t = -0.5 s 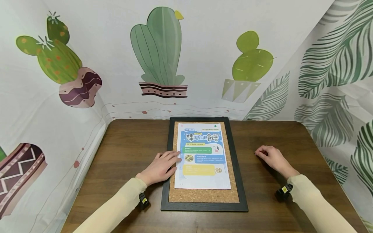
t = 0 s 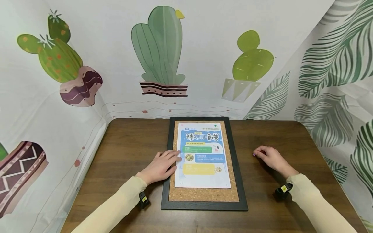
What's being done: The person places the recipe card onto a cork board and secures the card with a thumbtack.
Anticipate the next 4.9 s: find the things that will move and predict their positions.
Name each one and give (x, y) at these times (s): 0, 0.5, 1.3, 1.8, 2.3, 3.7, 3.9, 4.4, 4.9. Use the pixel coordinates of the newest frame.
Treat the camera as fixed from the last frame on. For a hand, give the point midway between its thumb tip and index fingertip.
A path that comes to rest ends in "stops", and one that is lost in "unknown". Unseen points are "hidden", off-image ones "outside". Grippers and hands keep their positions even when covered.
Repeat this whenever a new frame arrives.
purple thumbtack: (254, 155) (246, 157) (226, 159) (213, 163) (202, 172) (182, 185) stops
right hand: (256, 154) (247, 154) (228, 158) (215, 162) (202, 170) (181, 185) stops

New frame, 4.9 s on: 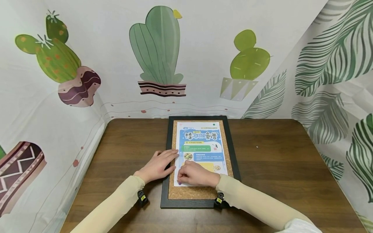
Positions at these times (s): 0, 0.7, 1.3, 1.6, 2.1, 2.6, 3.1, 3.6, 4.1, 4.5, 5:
right hand: (179, 183) (179, 182) (179, 183) (179, 182) (179, 182) (181, 181) (193, 173) (208, 164) (224, 156) (239, 152) (254, 145)

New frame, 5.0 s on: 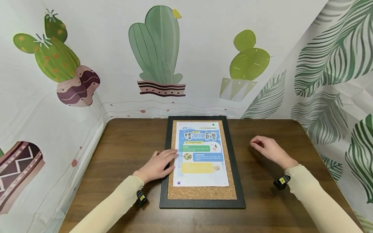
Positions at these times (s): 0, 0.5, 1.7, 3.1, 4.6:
right hand: (253, 145) (258, 145) (258, 146) (265, 145) (261, 147)

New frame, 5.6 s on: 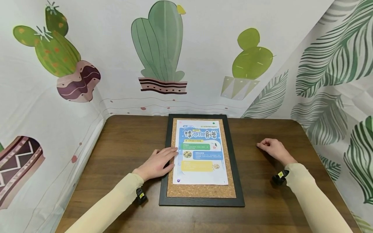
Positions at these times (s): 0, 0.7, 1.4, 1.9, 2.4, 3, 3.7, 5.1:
dark blue thumbtack: (258, 146) (256, 149) (244, 156) (233, 167) (226, 178) (221, 182) stops
right hand: (260, 146) (258, 149) (246, 156) (235, 168) (227, 178) (222, 182) stops

